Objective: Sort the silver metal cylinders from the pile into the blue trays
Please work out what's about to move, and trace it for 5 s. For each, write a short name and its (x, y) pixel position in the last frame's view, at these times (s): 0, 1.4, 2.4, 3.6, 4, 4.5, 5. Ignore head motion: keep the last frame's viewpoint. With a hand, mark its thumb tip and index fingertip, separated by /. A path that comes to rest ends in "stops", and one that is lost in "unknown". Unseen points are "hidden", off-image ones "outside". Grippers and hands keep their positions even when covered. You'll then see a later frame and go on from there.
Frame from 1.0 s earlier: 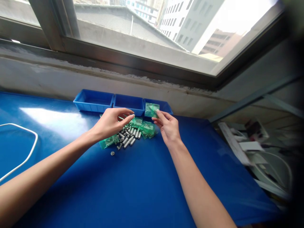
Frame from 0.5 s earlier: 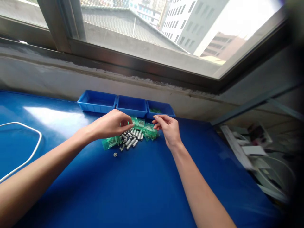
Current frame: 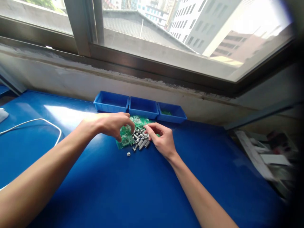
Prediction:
small green plastic parts bag: (125, 136) (166, 120) (171, 115) (171, 115) hidden hidden hidden
small green plastic parts bag: hidden (161, 134) (162, 134) (167, 125) (179, 112) (173, 113) (173, 113)
left hand: (120, 140)/(133, 133) (141, 158)/(139, 151) (160, 136)/(162, 132) (170, 125)/(160, 127) (164, 129)/(161, 126) (161, 136)/(160, 132) (159, 135)/(159, 130)
right hand: (145, 127)/(144, 129) (171, 121)/(171, 119) (172, 115)/(174, 110) (170, 126)/(168, 125) (181, 112)/(178, 114) (167, 132)/(170, 128) (166, 140)/(165, 132)

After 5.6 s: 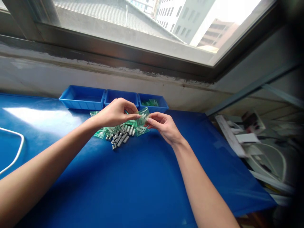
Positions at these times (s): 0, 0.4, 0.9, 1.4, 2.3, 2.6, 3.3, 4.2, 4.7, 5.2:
small green plastic parts bag: (142, 117) (154, 99) (149, 103) (149, 103) hidden hidden hidden hidden hidden hidden
small green plastic parts bag: (141, 130) (141, 130) (141, 127) (143, 126) (146, 116) (144, 114) (148, 102) hidden hidden hidden
small green plastic parts bag: hidden hidden hidden hidden hidden (130, 124) (126, 117) (138, 113) (136, 112) (147, 102)
left hand: (143, 118)/(138, 119) (139, 116)/(138, 117) (136, 121)/(137, 121) (136, 121)/(136, 121) (144, 120)/(138, 122) (143, 118)/(136, 121) (121, 115)/(123, 114) (133, 116)/(129, 115) (133, 110)/(130, 114) (124, 110)/(124, 112)
right hand: (147, 120)/(147, 119) (157, 106)/(157, 104) (139, 129)/(145, 125) (142, 126)/(146, 120) (145, 120)/(149, 107) (147, 118)/(147, 117) (137, 114)/(139, 112) (139, 110)/(144, 109) (139, 115)/(140, 112) (153, 104)/(155, 104)

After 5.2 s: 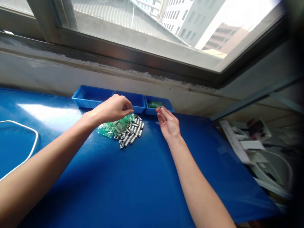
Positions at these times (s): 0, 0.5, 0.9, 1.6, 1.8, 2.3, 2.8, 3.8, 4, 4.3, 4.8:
small green plastic parts bag: hidden (119, 119) (115, 119) (140, 113) (143, 112) (156, 104) hidden hidden hidden hidden hidden
small green plastic parts bag: hidden hidden hidden (126, 121) (126, 121) (127, 117) (133, 116) (155, 102) (155, 102) hidden hidden
small green plastic parts bag: hidden hidden hidden hidden hidden hidden hidden (130, 118) (129, 118) (134, 113) (138, 116)
left hand: (133, 112)/(132, 113) (109, 119)/(112, 112) (106, 121)/(107, 110) (139, 113)/(137, 112) (139, 109)/(139, 108) (127, 123)/(130, 113) (131, 114)/(136, 113) (134, 119)/(132, 116) (129, 122)/(132, 115) (136, 113)/(136, 113) (142, 111)/(138, 113)
right hand: (160, 107)/(162, 107) (126, 120)/(130, 116) (115, 129)/(121, 117) (142, 113)/(143, 111) (147, 112)/(147, 113) (147, 111)/(147, 112) (142, 114)/(141, 115) (158, 107)/(158, 107) (155, 109)/(153, 110) (146, 111)/(144, 113) (141, 117)/(140, 121)

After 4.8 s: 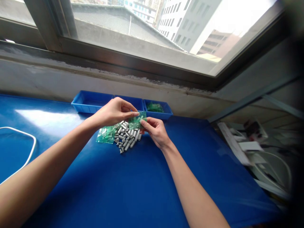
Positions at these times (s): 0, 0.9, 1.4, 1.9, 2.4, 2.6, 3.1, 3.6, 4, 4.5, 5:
small green plastic parts bag: (137, 120) (155, 106) (155, 106) hidden hidden hidden hidden hidden hidden hidden hidden
small green plastic parts bag: hidden (112, 128) (113, 124) (121, 120) (140, 115) (145, 115) (157, 105) (157, 105) hidden hidden hidden
small green plastic parts bag: hidden hidden hidden (107, 131) (107, 131) (107, 130) (107, 127) (107, 125) (109, 125) (120, 122) (133, 119)
left hand: (141, 115)/(138, 117) (124, 119)/(122, 119) (111, 130)/(120, 119) (118, 118)/(123, 119) (137, 113)/(137, 110) (139, 116)/(139, 112) (137, 121)/(138, 121) (106, 133)/(112, 120) (104, 124)/(113, 118) unknown
right hand: (141, 122)/(139, 125) (147, 114)/(145, 120) (129, 125)/(127, 127) (134, 121)/(131, 123) (142, 118)/(142, 118) (148, 117)/(149, 118) (157, 113)/(159, 113) (128, 126)/(127, 123) (127, 126)/(126, 124) (130, 123)/(129, 120) (136, 121)/(137, 119)

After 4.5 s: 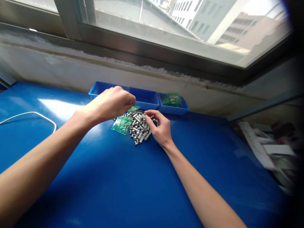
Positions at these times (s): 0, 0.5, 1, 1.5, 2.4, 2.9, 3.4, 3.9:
small green plastic parts bag: (137, 115) (150, 112) (167, 116) (174, 99) (174, 99) hidden hidden hidden
small green plastic parts bag: (121, 125) (121, 125) (121, 125) (121, 125) (121, 125) (123, 123) (146, 115) (172, 101)
right hand: (146, 116)/(145, 113) (153, 114)/(153, 113) (171, 112)/(172, 114) (178, 105)/(179, 105) (155, 114)/(152, 115) (144, 119)/(142, 119) (149, 117)/(149, 122) (175, 104)/(173, 102)

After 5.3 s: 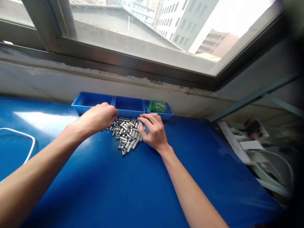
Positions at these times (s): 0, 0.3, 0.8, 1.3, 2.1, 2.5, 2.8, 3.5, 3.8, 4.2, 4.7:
small dark metal screw: hidden hidden hidden hidden (123, 125) (123, 124) (103, 103) (94, 102) stops
silver metal cylinder: hidden hidden hidden hidden hidden hidden hidden hidden (135, 124) (133, 122) (127, 122)
left hand: (117, 118)/(119, 118) (104, 123)/(110, 121) (111, 126)/(115, 123) (112, 125)/(118, 122) (124, 131)/(125, 122) (121, 125)/(122, 122) (106, 101)/(105, 100) (118, 125)/(124, 122) (118, 125)/(124, 123) (117, 123)/(122, 120) (126, 126)/(127, 120)
right hand: (141, 124)/(137, 119) (136, 124)/(135, 119) (133, 126)/(131, 122) (127, 128)/(124, 126) (124, 127)/(130, 122) (126, 126)/(127, 125) (131, 128)/(128, 127) (138, 124)/(136, 123) (138, 124)/(134, 125) (133, 123)/(133, 121) (129, 122)/(132, 119)

